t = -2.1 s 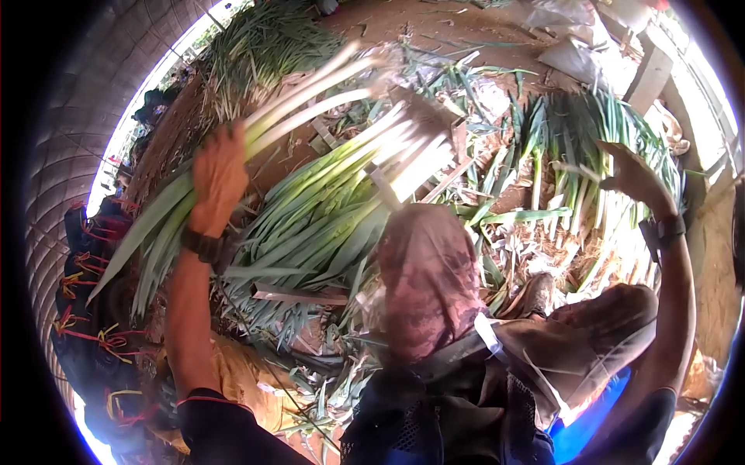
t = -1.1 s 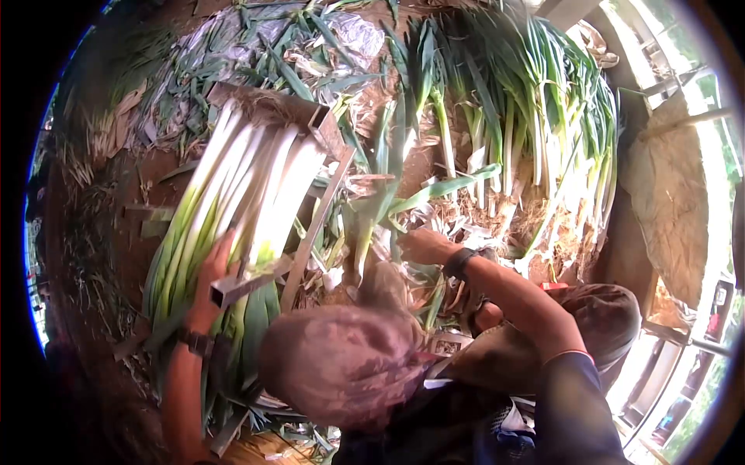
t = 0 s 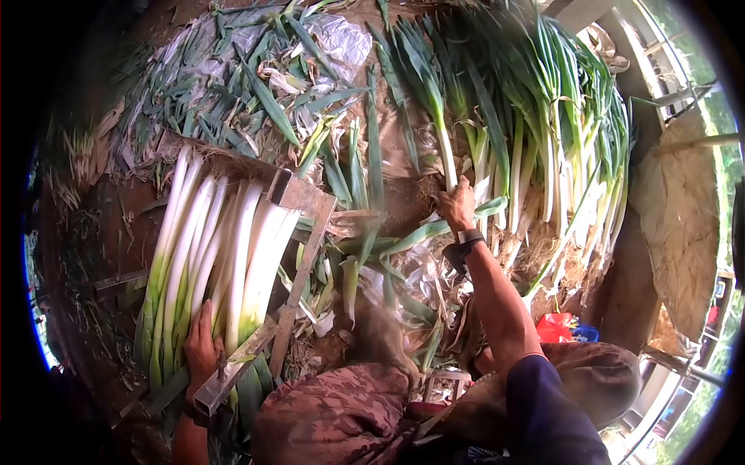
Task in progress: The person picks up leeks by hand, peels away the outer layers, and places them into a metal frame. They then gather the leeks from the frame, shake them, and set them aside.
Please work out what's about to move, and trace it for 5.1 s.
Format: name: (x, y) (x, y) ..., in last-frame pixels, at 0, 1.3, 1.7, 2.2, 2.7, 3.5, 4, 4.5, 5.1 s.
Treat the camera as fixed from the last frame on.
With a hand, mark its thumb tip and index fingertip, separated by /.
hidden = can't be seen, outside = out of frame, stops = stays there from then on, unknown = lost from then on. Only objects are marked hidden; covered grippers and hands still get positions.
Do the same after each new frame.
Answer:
second bunch of leeks: (438, 114) (445, 123) (414, 156) (438, 205) (511, 284) (597, 427) outside outside outside
left hand: (215, 332)/(205, 298) (222, 333)/(205, 297) (216, 328)/(205, 295) (214, 337)/(202, 315) (435, 451)/(446, 433) (581, 440)/(596, 422) unknown
right hand: (442, 188)/(459, 174) (476, 195)/(482, 187) (415, 254)/(427, 250) (501, 250)/(507, 241) (594, 297)/(590, 293) unknown

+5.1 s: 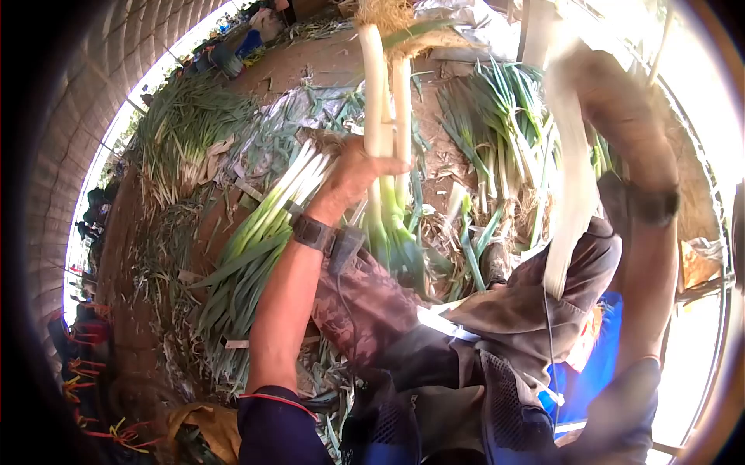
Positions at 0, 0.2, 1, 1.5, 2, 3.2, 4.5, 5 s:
second bunch of leeks: (388, 174) (420, 161) (384, 157) (454, 177) (467, 177) (190, 218) (278, 219) (270, 222)
bunch of three thick leeks: hidden hidden hidden hidden hidden hidden (471, 109) (502, 119)
left hand: (407, 163)/(409, 145) (449, 156)/(453, 136) (405, 137)/(425, 99) (428, 139)/(428, 113) (480, 187)/(493, 166) (180, 220)/(180, 198) (278, 215)/(282, 202) (275, 219)/(280, 202)
right hand: (558, 69)/(547, 82) (446, 117)/(448, 102) (530, 48)/outside (483, 83)/(462, 72) (447, 93)/(434, 94) (503, 107)/(496, 102) (324, 184)/(322, 170) (515, 168)/(528, 150)

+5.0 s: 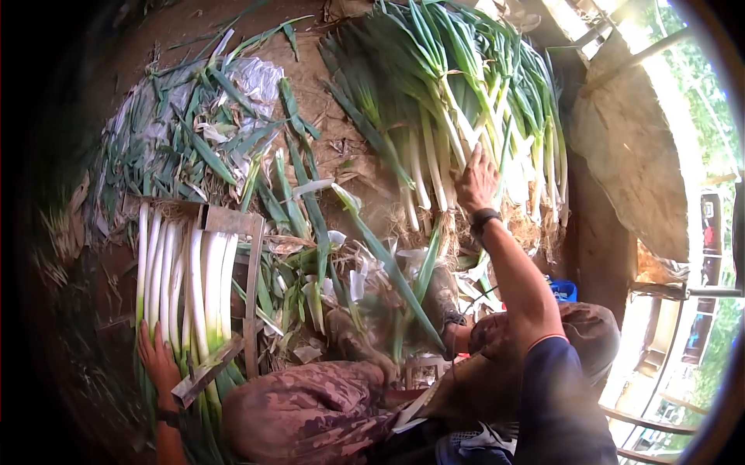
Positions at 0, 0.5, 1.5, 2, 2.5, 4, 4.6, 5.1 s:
bunch of three thick leeks: (454, 110) (451, 104) (398, 127) (341, 186) outside outside outside outside
left hand: (162, 343)/(155, 320) (163, 343)/(154, 320) (163, 344)/(154, 320) (165, 365)/(149, 341) (366, 443)/(366, 432) unknown
right hand: (458, 169)/(478, 142) (469, 132)/(474, 135) (450, 181)/(453, 164) (458, 209)/(422, 168) (462, 442)/(444, 438) unknown

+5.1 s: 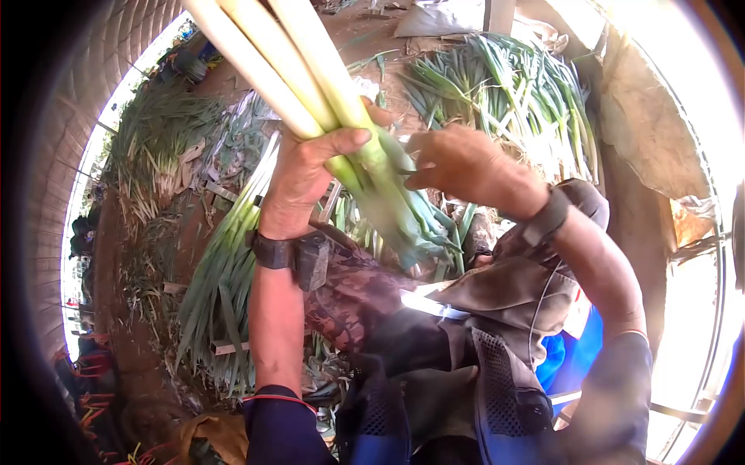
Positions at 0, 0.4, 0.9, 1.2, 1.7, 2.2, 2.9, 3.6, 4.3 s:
bunch of three thick leeks: (338, 134) (286, 140) (389, 138) (407, 137) (427, 147) (278, 15) (115, 328) (174, 326) (190, 313)
left hand: (368, 131)/(371, 101) (295, 125)/(305, 99) (418, 160)/(420, 128) (422, 151)/(427, 132) (462, 186)/(460, 139) (325, 69)/(318, 13) (121, 328)/(113, 315) (173, 343)/(162, 327) (188, 336)/(180, 321)
right hand: (410, 180)/(421, 160) (460, 231)/(460, 222) (379, 51)/(359, 70) (392, 63)/(374, 69) (407, 68)/(385, 68) unknown

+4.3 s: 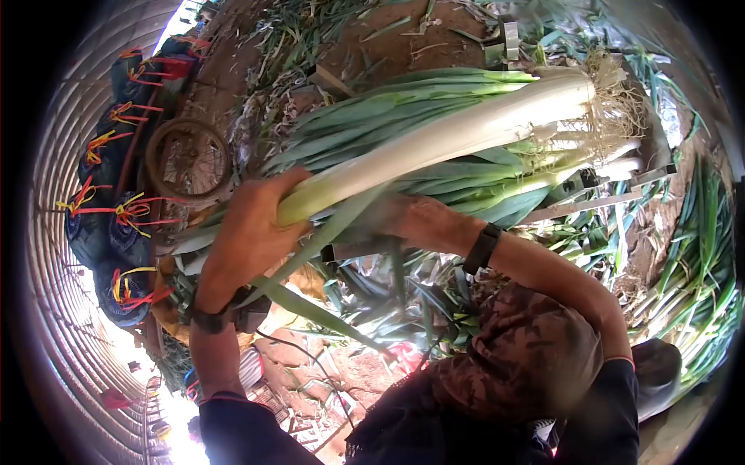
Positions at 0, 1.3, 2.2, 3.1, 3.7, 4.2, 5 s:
bunch of three thick leeks: (338, 186) (510, 141) (532, 159) (540, 158) (542, 168) (534, 158) (529, 155)
left hand: (305, 222)/(309, 184) (508, 178)/(510, 162) (553, 193)/(554, 160) (564, 188)/(573, 168) (542, 191)/(570, 151) (529, 195)/(550, 157) (665, 417)/(690, 394)
right hand: (391, 226)/(378, 222) (578, 239)/(558, 222) (564, 231)/(551, 202) (604, 171)/(591, 173) (633, 182)/(647, 154) (612, 171)/(612, 166) (655, 297)/(653, 291)

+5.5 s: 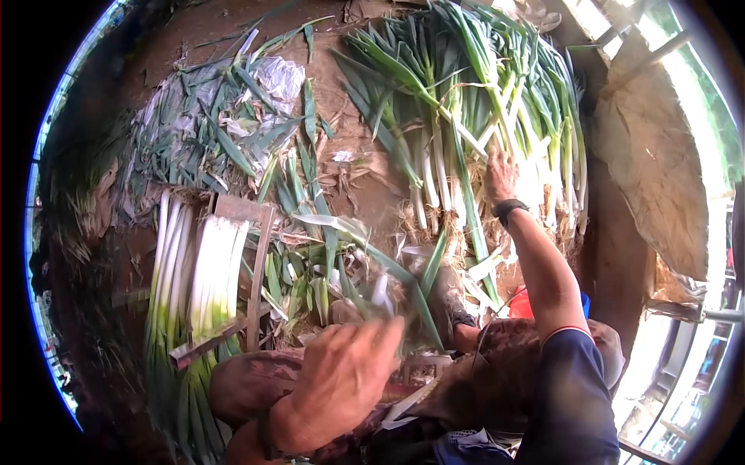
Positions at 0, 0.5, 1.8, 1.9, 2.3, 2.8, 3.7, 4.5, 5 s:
slender white-stemmed leek: (440, 109) (363, 153) (310, 203) (317, 195) (331, 196) (334, 200) (343, 234) (343, 251) (333, 254)
leek with fanned leaves: hidden hidden (499, 99) (500, 104) (418, 120) (378, 160) (378, 160) hidden hidden
long leafy leek: hidden hidden hidden hidden (511, 92) (510, 92) (359, 215) (335, 248) (331, 257)
thin pale leek: hidden hidden hidden hidden (522, 96) (518, 95) (393, 205) hidden hidden
left hand: (390, 347)/(394, 314) (386, 311)/(392, 278) (330, 275)/(325, 255) (336, 271)/(329, 254) (353, 266)/(342, 248) (362, 275)/(349, 258) (375, 278)/(370, 263) (370, 306)/(361, 283) (362, 318)/(356, 290)
right hand: (493, 159)/(493, 150) (381, 248)/(388, 244) (524, 161)/(534, 155) (511, 170)/(522, 169) (430, 199)/(442, 198) (489, 134)/(520, 120) (412, 275)/(408, 247) (212, 162)/(218, 113) (383, 192)/(382, 165)

